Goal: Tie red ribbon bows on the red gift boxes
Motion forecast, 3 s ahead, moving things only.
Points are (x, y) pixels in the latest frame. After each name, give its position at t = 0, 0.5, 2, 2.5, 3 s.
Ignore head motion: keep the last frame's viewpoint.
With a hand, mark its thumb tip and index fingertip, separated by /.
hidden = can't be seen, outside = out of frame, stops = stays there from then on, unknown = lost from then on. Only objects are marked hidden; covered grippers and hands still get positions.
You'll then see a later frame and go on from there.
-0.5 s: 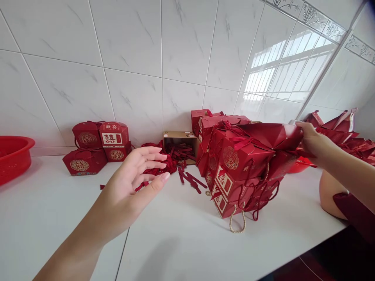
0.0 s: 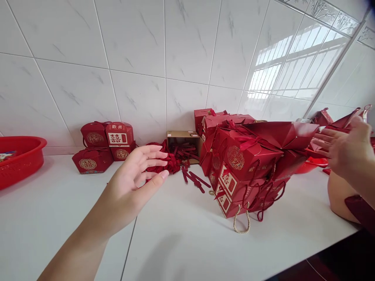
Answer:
small red gift box with gold emblem: (92, 161) (92, 161) (95, 162) (105, 164) hidden
red satin ribbon: hidden hidden (179, 202) (178, 203) (187, 178)
left hand: (170, 169)/(164, 152) (113, 155)/(103, 150) (106, 167)/(82, 166) (115, 171)/(93, 161) unknown

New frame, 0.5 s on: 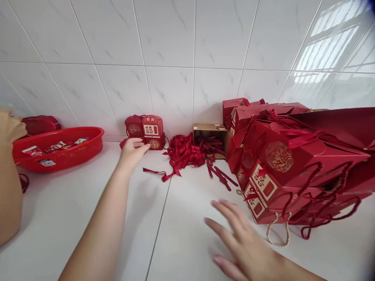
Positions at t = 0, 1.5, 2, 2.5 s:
small red gift box with gold emblem: (125, 144) (134, 147) (141, 148) hidden
red satin ribbon: hidden (203, 193) (202, 194) (216, 170)
left hand: (146, 142)/(139, 137) (141, 152)/(124, 149) (148, 156)/(132, 146) unknown

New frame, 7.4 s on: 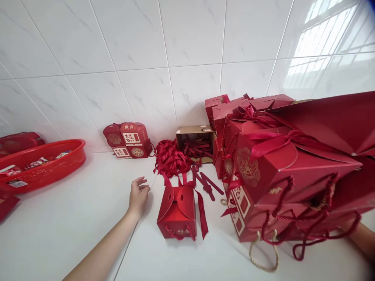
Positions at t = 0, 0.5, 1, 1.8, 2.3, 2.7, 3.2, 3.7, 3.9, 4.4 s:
red satin ribbon: (202, 209) (202, 209) (202, 209) (202, 226) (200, 231) (197, 236) (193, 247) (191, 249) (193, 249) (195, 247)
small red gift box with double-happiness panel: hidden hidden (182, 274) (178, 199) (172, 203) (175, 208) (168, 228) stops
left hand: (149, 187)/(144, 179) (149, 188)/(145, 179) (150, 189)/(145, 180) (151, 182)/(149, 178) (161, 201)/(157, 184) (161, 218)/(173, 192) (164, 215)/(173, 209) (163, 220)/(173, 210) (164, 219)/(173, 211) (164, 215)/(169, 216)

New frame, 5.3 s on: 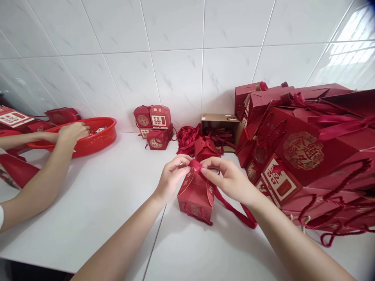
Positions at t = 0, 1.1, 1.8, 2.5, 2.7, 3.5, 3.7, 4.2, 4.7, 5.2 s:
red satin ribbon: (226, 203) (199, 198) (198, 196) (195, 192) (192, 193) (193, 194) (196, 192) (202, 182) (203, 186) (205, 187)
small red gift box with double-happiness panel: (196, 196) (197, 197) (198, 199) (198, 202) (198, 203) (198, 204) (198, 202) (199, 200) stops
left hand: (190, 167)/(191, 170) (181, 159)/(185, 168) (181, 161)/(184, 168) (181, 164)/(185, 170) (181, 163)/(185, 170) (183, 163)/(183, 177) (184, 167)/(178, 177) (184, 167)/(183, 176) (187, 181)/(181, 189) (182, 183)/(180, 187)
right hand: (201, 169)/(201, 174) (196, 173)/(196, 183) (195, 176)/(194, 185) (193, 179)/(194, 188) (192, 179)/(193, 188) (191, 178)/(191, 185) (193, 172)/(193, 178) (216, 189)/(218, 179) (220, 184)/(236, 202) (219, 187)/(234, 200)

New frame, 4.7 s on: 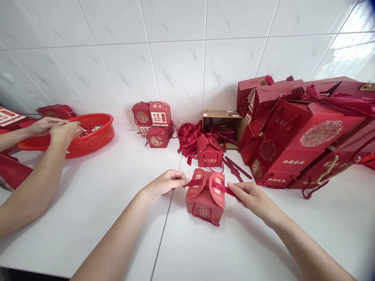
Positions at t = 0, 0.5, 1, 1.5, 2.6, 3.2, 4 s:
red satin ribbon: (210, 185) (211, 186) (217, 183) (211, 174) (227, 164) (225, 140) (222, 144)
left hand: (192, 180)/(186, 189) (187, 182)/(184, 186) (183, 198)/(180, 204) (170, 160)/(180, 155) (199, 108)/(204, 114) (226, 138)/(228, 150) (192, 149)/(196, 151)
right hand: (228, 182)/(244, 200) (227, 186)/(242, 199) (228, 200)/(242, 224) (253, 165)/(242, 165) (256, 114)/(251, 116) (229, 139)/(221, 129) (261, 136)/(253, 131)

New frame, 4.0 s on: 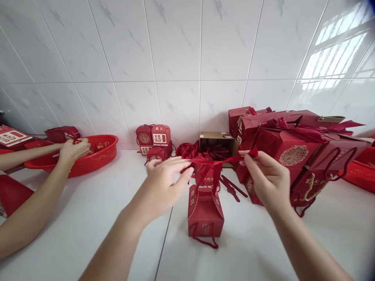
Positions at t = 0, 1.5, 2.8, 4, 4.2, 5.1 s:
red satin ribbon: (216, 165) (205, 200) (208, 200) (216, 210) (215, 216) (209, 219)
small red gift box with double-happiness panel: (205, 213) (205, 213) (206, 212) (209, 224) stops
left hand: (192, 169)/(195, 170) (194, 198)/(187, 201) (191, 196)/(191, 209) (203, 217)/(220, 213) (207, 217)/(215, 228) (203, 221)/(193, 224)
right hand: (245, 158)/(239, 153) (219, 200)/(234, 205) (228, 199)/(228, 210) (220, 218)/(223, 218) (221, 225)/(223, 224) (222, 223)/(226, 226)

